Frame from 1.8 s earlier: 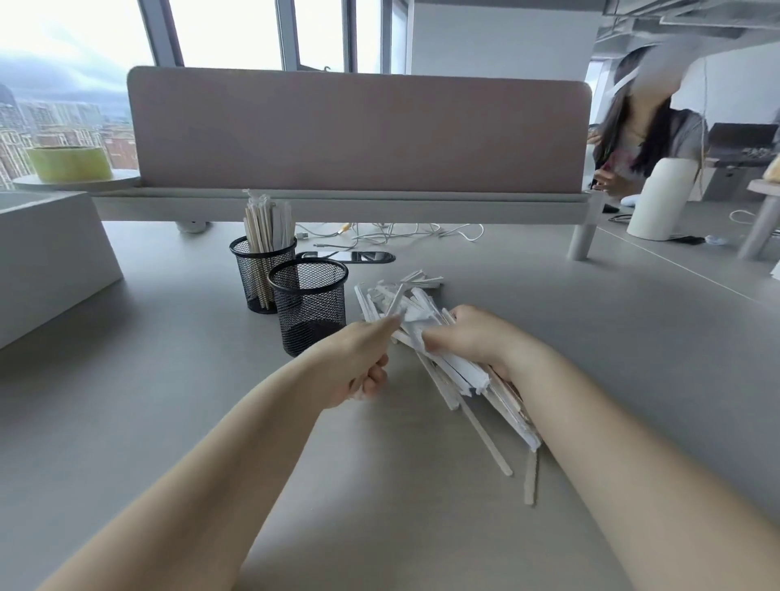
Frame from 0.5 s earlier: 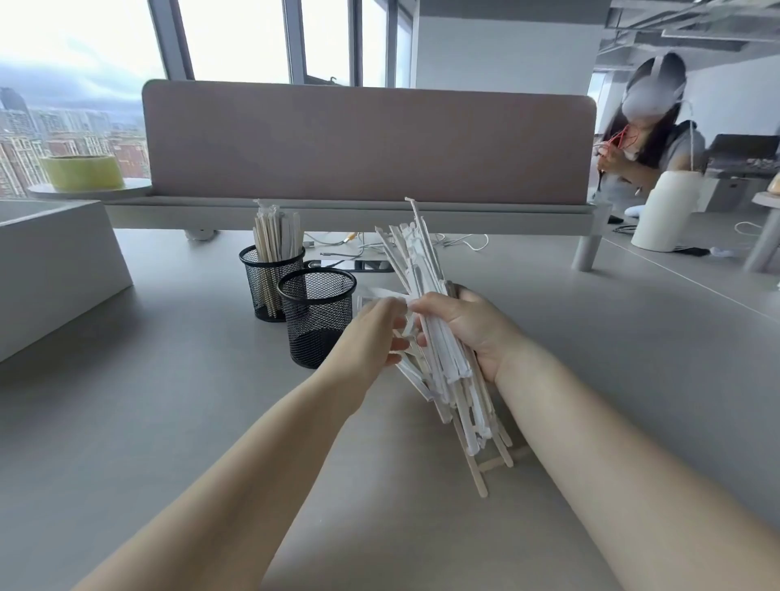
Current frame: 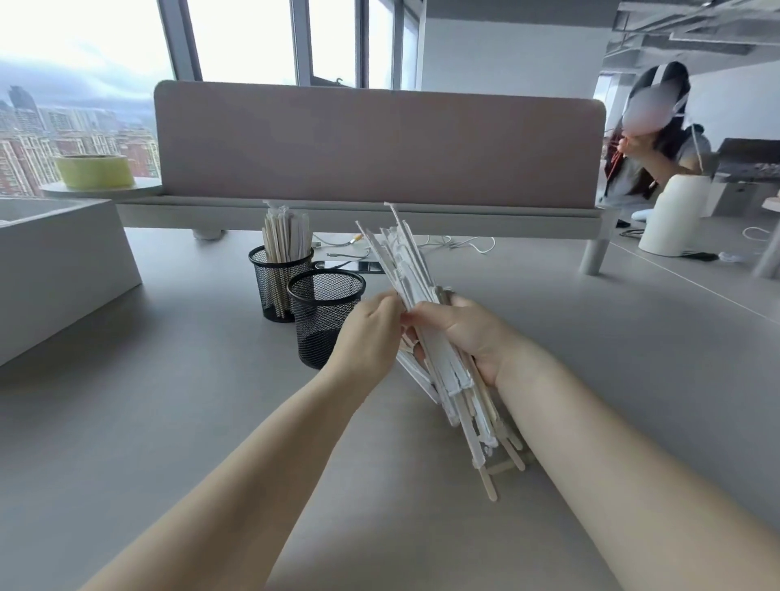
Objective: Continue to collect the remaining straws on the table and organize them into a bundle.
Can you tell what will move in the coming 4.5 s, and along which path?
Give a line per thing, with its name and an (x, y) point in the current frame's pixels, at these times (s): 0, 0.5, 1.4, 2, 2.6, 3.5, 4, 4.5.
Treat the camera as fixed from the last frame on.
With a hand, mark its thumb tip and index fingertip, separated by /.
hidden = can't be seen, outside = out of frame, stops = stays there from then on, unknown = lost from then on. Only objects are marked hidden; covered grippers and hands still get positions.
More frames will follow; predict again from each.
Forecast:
large bundle of wrapped straws: (435, 331) (397, 215) (365, 271) (368, 281) (365, 294) (364, 309) (365, 318) (375, 283)
left hand: (400, 303)/(416, 322) (391, 213)/(406, 171) (414, 200)/(375, 201) (426, 238)/(388, 233) (409, 193)/(379, 206) (358, 202)/(405, 237) (371, 256)/(394, 269) (396, 317)/(379, 258)
right hand: (398, 317)/(398, 314) (372, 225)/(382, 203) (340, 310)/(364, 259) (331, 315)/(367, 250) (338, 315)/(367, 271) (319, 321)/(354, 279) (324, 312)/(349, 268) (350, 273)/(367, 239)

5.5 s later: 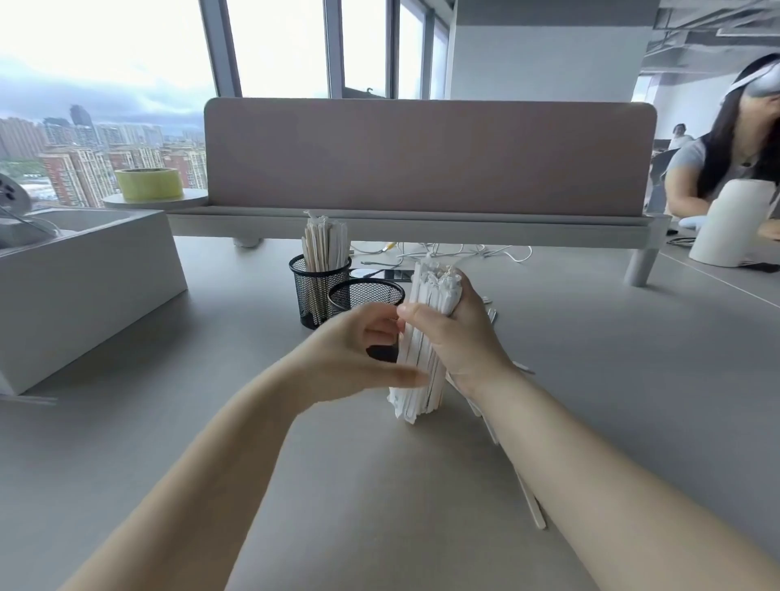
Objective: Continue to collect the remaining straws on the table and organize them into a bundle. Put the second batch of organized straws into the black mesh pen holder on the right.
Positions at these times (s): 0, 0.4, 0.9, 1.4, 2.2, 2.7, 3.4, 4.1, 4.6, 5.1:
large bundle of wrapped straws: (424, 341) (427, 315) (465, 275) (437, 289) (362, 300) stops
small bundle of wrapped straws: (479, 408) (479, 408) (479, 408) (479, 408) (479, 408) (444, 338) (470, 367) (470, 373) (496, 384) (493, 380)
black mesh pen holder: (366, 310) (359, 326) (387, 320) (402, 323) (359, 333) (352, 332) stops
left hand: (427, 386)/(412, 321) (387, 331)/(332, 280) (405, 361)/(373, 287) (428, 357)/(385, 285) (392, 339)/(352, 301) (385, 318)/(314, 276) (427, 344)/(426, 327) (486, 401)/(466, 355) (544, 460)/(487, 353) (516, 414)/(469, 354)
right hand: (401, 307)/(413, 287) (415, 273)/(422, 275) (477, 225)/(486, 235) (416, 271)/(421, 266) (440, 312)/(458, 308) (397, 352)/(434, 313) (434, 359)/(428, 344) (425, 318)/(421, 313) (455, 331)/(448, 334) (472, 338)/(460, 337)

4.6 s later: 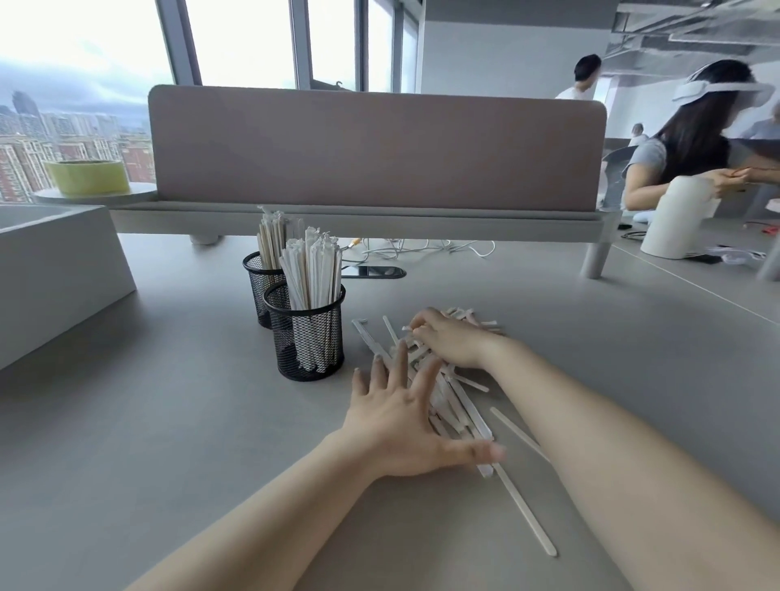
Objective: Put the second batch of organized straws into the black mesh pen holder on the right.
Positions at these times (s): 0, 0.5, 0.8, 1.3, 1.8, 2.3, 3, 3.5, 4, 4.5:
small bundle of wrapped straws: (441, 380) (443, 377) (445, 385) (432, 381) (488, 402) (511, 406) (483, 397) (494, 408) (478, 402) (448, 363)
left hand: (497, 452)/(445, 348) (471, 407)/(429, 349) (430, 370)/(417, 340) (413, 358)/(414, 351) (441, 353)/(419, 331) (455, 356)/(441, 356) (423, 339)/(405, 319) (408, 296)/(417, 335) (393, 291)/(408, 332) (391, 294)/(408, 342)
right hand: (416, 327)/(410, 329) (432, 333)/(421, 333) (422, 352)/(426, 340) (407, 375)/(416, 368) (510, 435)/(483, 353) (513, 401)/(495, 362) (472, 323)/(473, 310) (399, 378)/(440, 332) (422, 396)/(461, 346) (445, 369)/(457, 349)

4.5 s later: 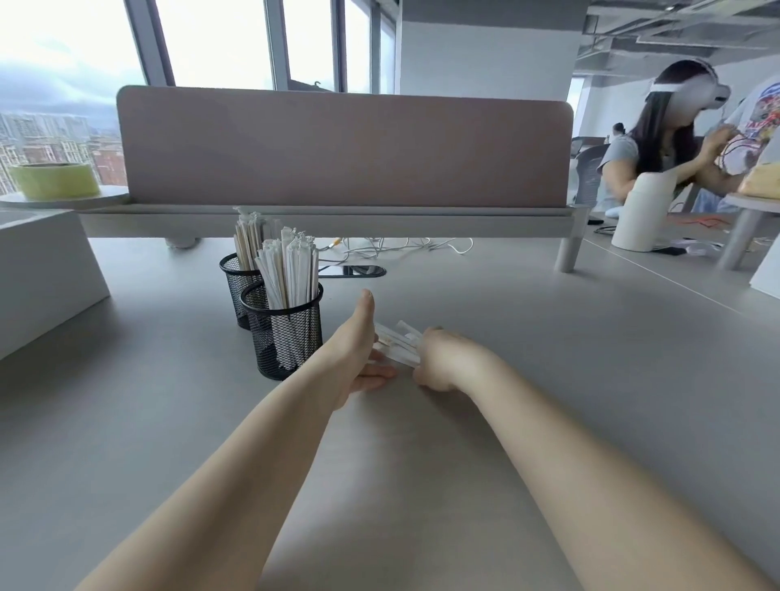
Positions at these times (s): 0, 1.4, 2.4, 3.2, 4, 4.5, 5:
small bundle of wrapped straws: (412, 351) (435, 359) (424, 346) (399, 263) (374, 289) (374, 323) (386, 312)
left hand: (368, 291)/(386, 337) (380, 347)/(389, 343) (382, 333)/(379, 331) (379, 285)/(383, 273) (358, 213)/(349, 177) (388, 243)/(402, 259) (320, 282)/(247, 234)
right hand: (423, 363)/(434, 344) (413, 374)/(413, 372) (388, 350)/(398, 354) (367, 230)/(367, 248) (333, 305)/(347, 309) (346, 312)/(348, 308) (361, 259)/(366, 290)

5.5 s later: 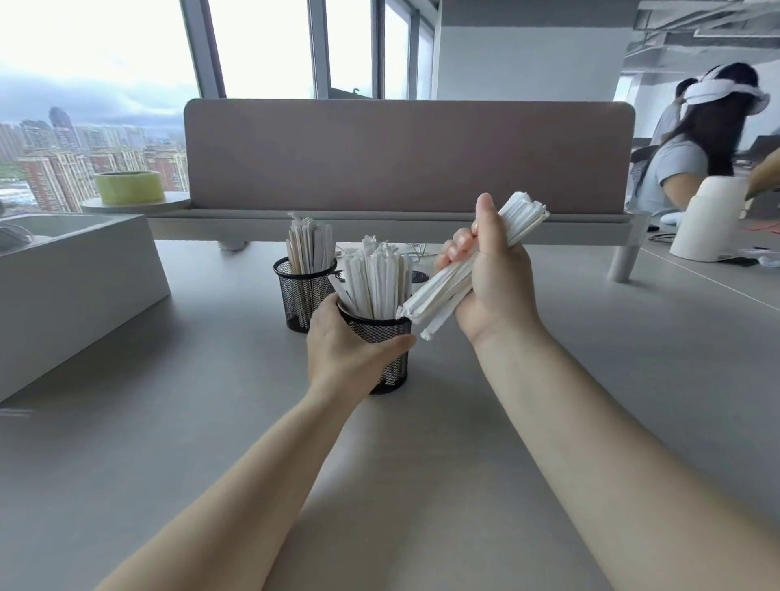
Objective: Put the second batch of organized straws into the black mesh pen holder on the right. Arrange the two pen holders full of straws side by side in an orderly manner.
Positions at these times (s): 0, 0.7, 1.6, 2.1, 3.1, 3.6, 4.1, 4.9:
small bundle of wrapped straws: (472, 266) (422, 284) (420, 311) (419, 311) hidden hidden hidden hidden
black mesh pen holder: (375, 347) (405, 360) (418, 362) (418, 358) (423, 317) (443, 305) stops
black mesh pen holder with straws: (305, 292) (305, 292) (305, 292) (305, 292) (305, 292) (316, 286) (353, 280) (382, 291)
left hand: (414, 338)/(359, 299) (450, 349)/(385, 302) (461, 363)/(406, 304) (460, 357)/(398, 297) (335, 313)/(274, 280) (333, 307)/(278, 283) (373, 303)/(308, 283) (407, 318)/(354, 281)
right hand: (476, 196)/(477, 233) (386, 254)/(389, 271) (413, 253)/(399, 258) (401, 275)/(399, 255) (412, 303)/(430, 290) (433, 294)/(457, 281) (435, 297)/(464, 277) (426, 314)/(464, 284)

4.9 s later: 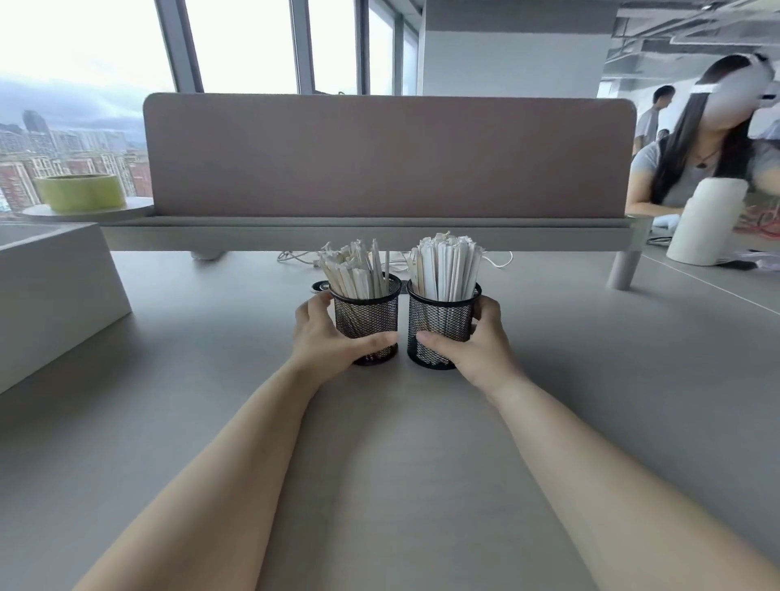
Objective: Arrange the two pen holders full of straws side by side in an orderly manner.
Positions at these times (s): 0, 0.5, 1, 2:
left hand: (397, 339)/(337, 296) (375, 332)/(349, 290) (324, 262)/(350, 281) (397, 329)/(354, 302)

